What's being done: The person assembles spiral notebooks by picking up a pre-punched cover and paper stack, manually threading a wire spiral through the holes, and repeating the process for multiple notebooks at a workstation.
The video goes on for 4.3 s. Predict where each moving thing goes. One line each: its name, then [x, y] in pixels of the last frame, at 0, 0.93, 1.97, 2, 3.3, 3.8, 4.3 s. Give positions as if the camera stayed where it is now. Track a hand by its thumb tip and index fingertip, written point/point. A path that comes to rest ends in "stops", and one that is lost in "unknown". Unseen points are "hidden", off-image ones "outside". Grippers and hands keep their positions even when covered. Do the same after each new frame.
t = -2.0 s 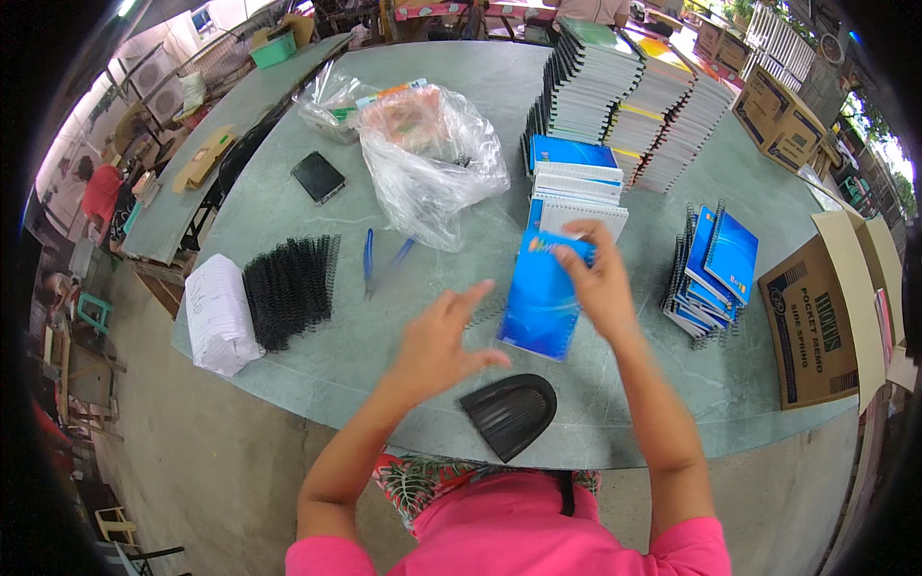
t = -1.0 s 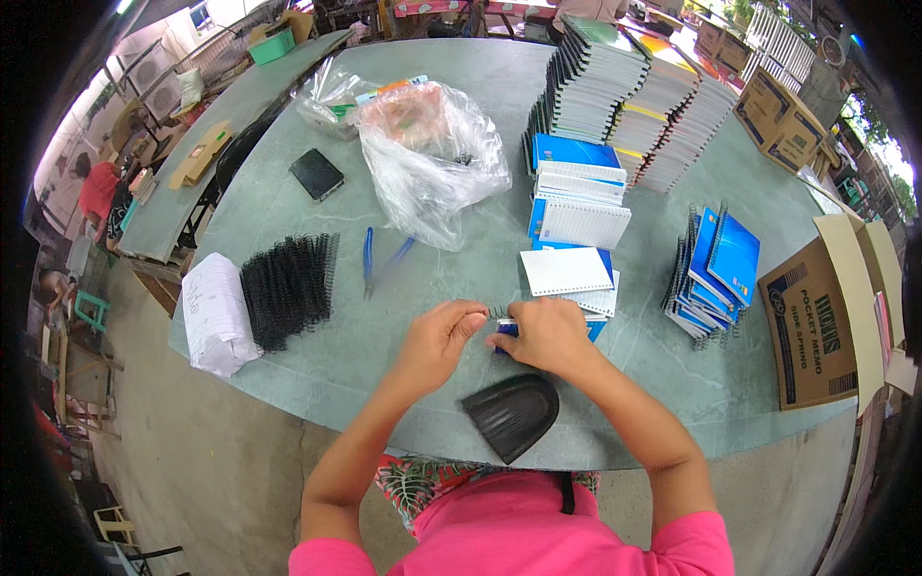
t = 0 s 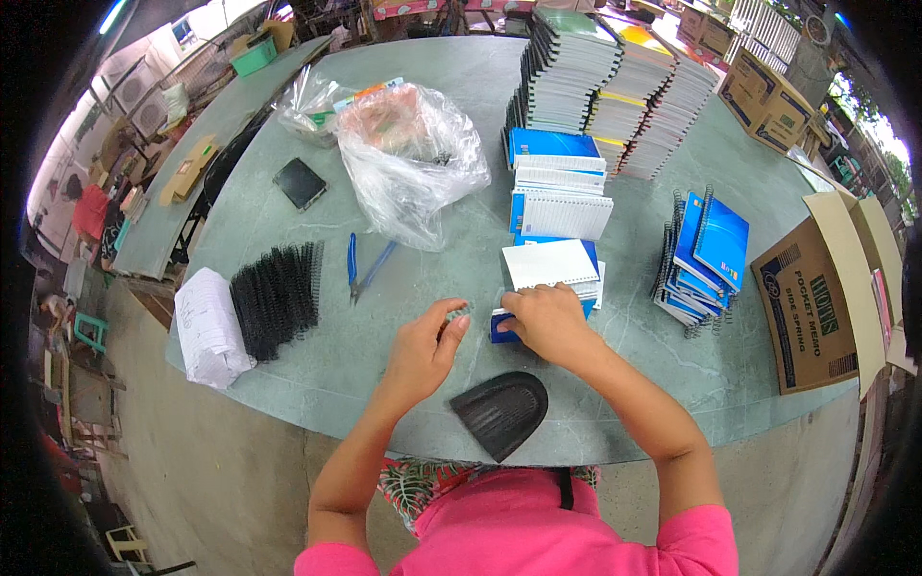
black wire spiral: [464, 310] [481, 320] [449, 329] [451, 323] [488, 299] hidden hidden
black rubber pad: [501, 412] [501, 412] [516, 414] [513, 414] [471, 301] [498, 320] [518, 342]
left hand: [466, 327]/[459, 304] [477, 333]/[469, 321] [506, 382]/[509, 353] [510, 393]/[517, 362] [453, 305]/[462, 277] [476, 314]/[484, 286] [497, 327]/[506, 302]
right hand: [503, 328]/[518, 318] [507, 329]/[507, 315] [495, 327]/[489, 305] [494, 325]/[489, 301] [552, 328]/[549, 318] stops

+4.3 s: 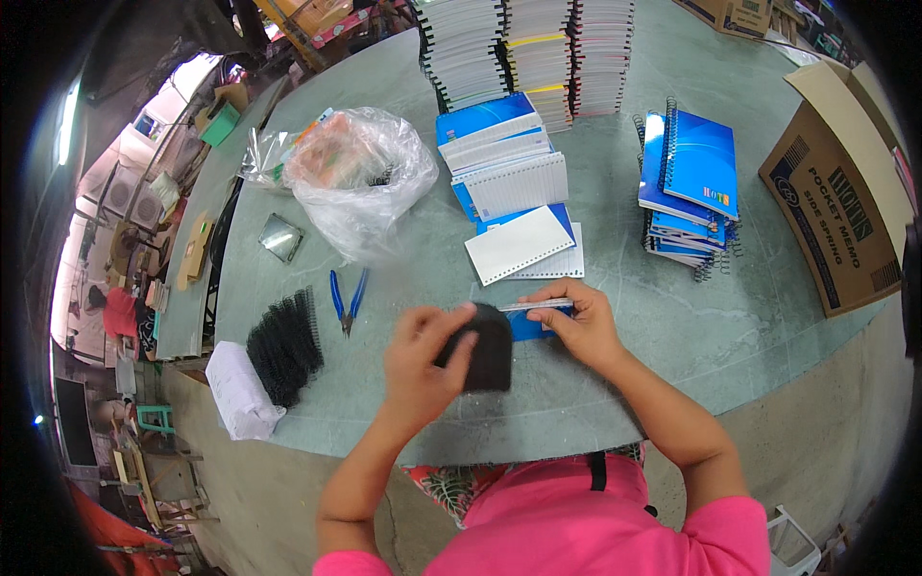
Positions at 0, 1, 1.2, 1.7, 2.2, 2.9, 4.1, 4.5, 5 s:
blue-covered punched notebook: [524, 318] [516, 329] [513, 299] [521, 323] [524, 316] [519, 326] [513, 313] [550, 264] [686, 148]
black wire spiral: hidden [482, 307] [435, 296] [489, 316] [508, 313] [514, 317] [510, 300] [605, 245] [718, 174]
black rubber pad: [474, 347] [430, 317] [411, 340] [441, 328] [458, 315] [500, 391] stops
left hand: [460, 333]/[455, 307] [401, 310]/[380, 290] [377, 328]/[343, 306] [436, 329]/[431, 301] [458, 322]/[459, 298] [506, 327]/[494, 298] [510, 315]/[502, 295] [528, 336]/[541, 308] [484, 295]/[479, 275]
right hand: [531, 316]/[529, 304] [529, 325]/[528, 305] [531, 319]/[531, 301] [525, 325]/[522, 312] [522, 329]/[514, 308] [523, 328]/[511, 314] [528, 312]/[519, 298] [590, 285]/[548, 266] [730, 183]/[698, 162]

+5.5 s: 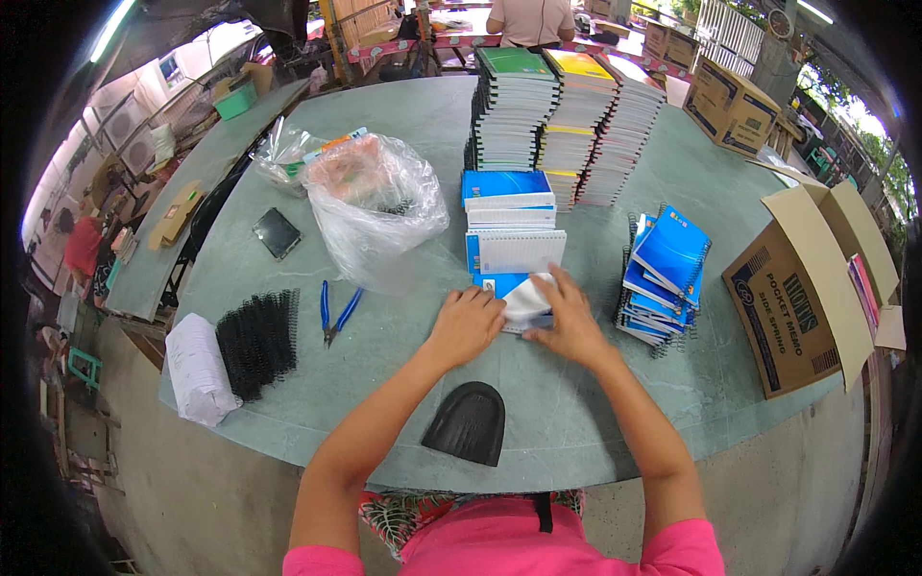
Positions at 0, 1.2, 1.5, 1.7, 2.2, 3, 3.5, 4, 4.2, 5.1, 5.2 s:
black rubber pad: [467, 425] [467, 425] [467, 425] [467, 425] [467, 425] [467, 425] [467, 425] [467, 425] [467, 425] [438, 375] [434, 355]
blue-covered punched notebook: [519, 300] [477, 373] [470, 392] [478, 375] [490, 343] [472, 348] [474, 345] [464, 336] [468, 336] [484, 343] [488, 348]
black wire spiral: hidden hidden hidden hidden [280, 292] hidden hidden hidden [412, 357] [400, 334] [409, 334]
left hand: [505, 327]/[495, 299] [461, 369]/[460, 342] [464, 377]/[479, 349] [408, 332]/[405, 312] [289, 291]/[277, 279] [433, 352]/[429, 353] [428, 360]/[424, 348] [439, 345]/[430, 334] [475, 383]/[469, 358] [431, 353]/[438, 335] [421, 335]/[427, 314]
right hand: [529, 335]/[533, 278] [510, 367]/[499, 299] [518, 384]/[478, 364] [492, 381]/[490, 361] [470, 348]/[480, 342] [454, 352]/[459, 343] [455, 350]/[465, 342] [457, 335]/[456, 325] [465, 338]/[466, 325] [507, 353]/[503, 341] [506, 352]/[503, 341]

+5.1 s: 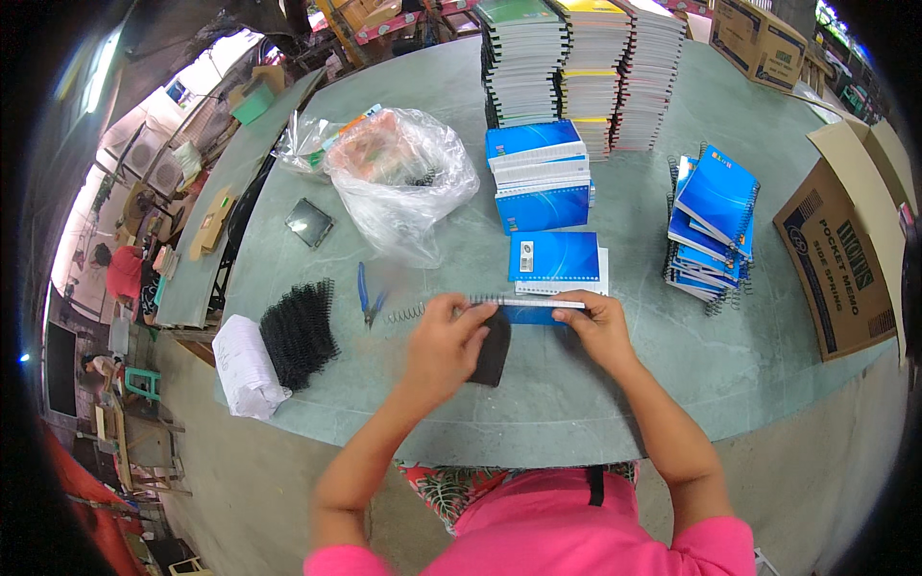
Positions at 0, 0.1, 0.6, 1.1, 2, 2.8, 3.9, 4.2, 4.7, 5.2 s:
black rubber pad: [481, 347] [474, 326] [499, 351] [510, 406] stops
black wire spiral: [439, 307] [449, 306] [497, 301] [485, 310] [497, 315] [501, 319] [508, 309] stops
left hand: [472, 324]/[477, 305] [458, 307]/[462, 284] [486, 327]/[475, 291] [495, 315]/[496, 298] [484, 329]/[478, 305] [500, 330]/[491, 310] [507, 319]/[502, 299] [508, 320]/[501, 303] stops
right hand: [555, 317]/[550, 304] [554, 316]/[550, 304] [556, 314]/[551, 301] [547, 328]/[548, 312] [536, 318]/[522, 295] [536, 322]/[533, 307] [548, 310]/[551, 297] stops

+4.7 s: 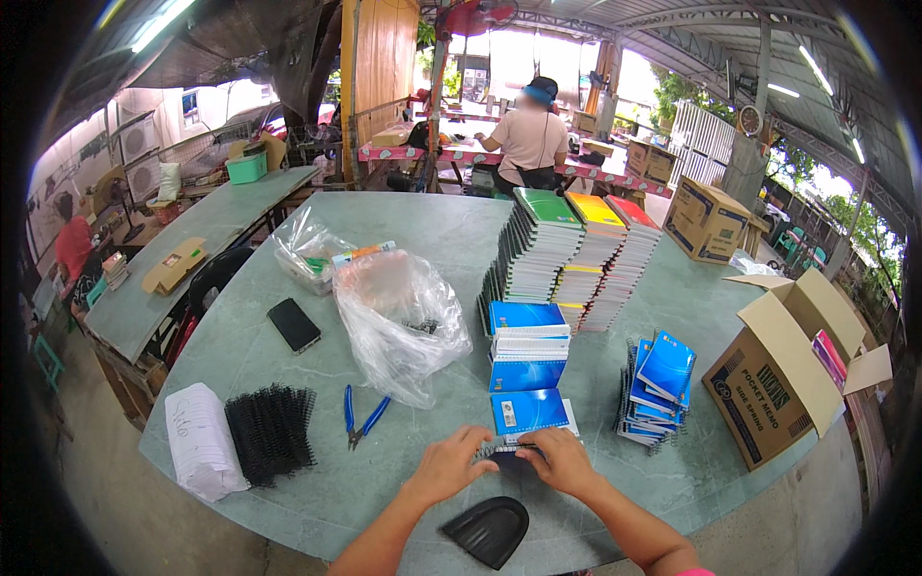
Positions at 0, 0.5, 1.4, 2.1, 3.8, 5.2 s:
black rubber pad: [488, 530] [488, 530] [490, 533] [501, 429] [550, 486] [556, 496]
blue-covered punched notebook: [516, 451] [514, 451] [535, 443] [526, 454] [527, 450] [528, 463]
black wire spiral: [490, 451] [489, 450] [468, 446] [499, 444] [486, 440] [493, 461]
left hand: [497, 457]/[484, 448] [498, 459]/[481, 449] [497, 520]/[488, 499] [478, 424]/[474, 401] [526, 471]/[521, 451] [524, 463]/[520, 453]
right hand: [516, 457]/[521, 445] [518, 456]/[522, 445] [548, 450]/[551, 436] [533, 458]/[531, 448] [528, 461]/[525, 446] [523, 470]/[524, 450]

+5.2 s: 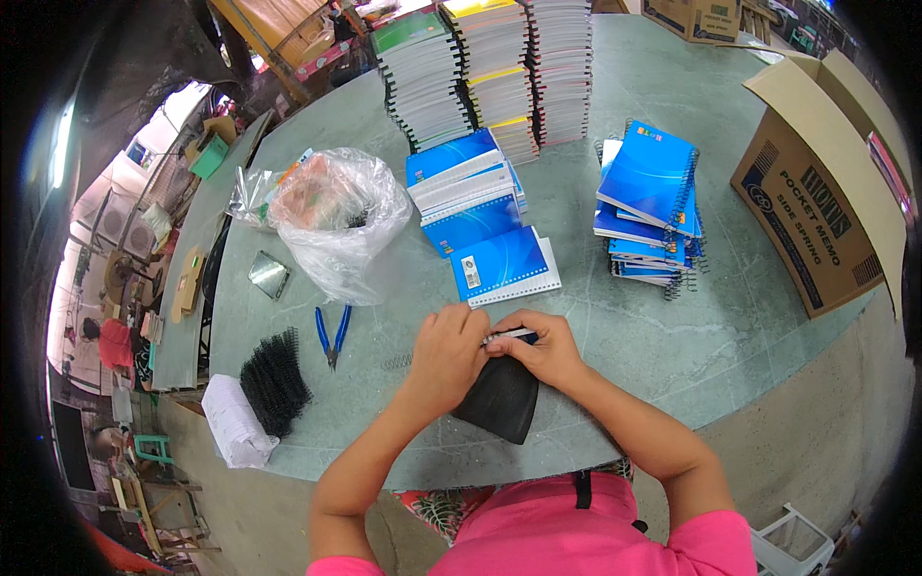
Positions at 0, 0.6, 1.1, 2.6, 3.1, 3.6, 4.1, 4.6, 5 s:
blue-covered punched notebook: [498, 338] [490, 342] [489, 338] [474, 337] [476, 329] [480, 322] [468, 332] [502, 320] [662, 164]
black wire spiral: [449, 347] [473, 343] [482, 330] [464, 320] [466, 314] [451, 312] [456, 320] [499, 314] [625, 157]
left hand: [488, 342]/[479, 331] [478, 355]/[468, 330] [476, 351]/[467, 329] outside outside [529, 369]/[533, 313] [519, 334]/[522, 317] [478, 319]/[467, 291] [472, 318]/[466, 303]
right hand: [494, 348]/[490, 323] [490, 348]/[484, 331] [496, 339]/[488, 326] [500, 334]/[512, 341] [504, 331]/[503, 318] [515, 327]/[512, 315] [515, 328]/[514, 323] [540, 323]/[522, 303] [641, 218]/[654, 191]

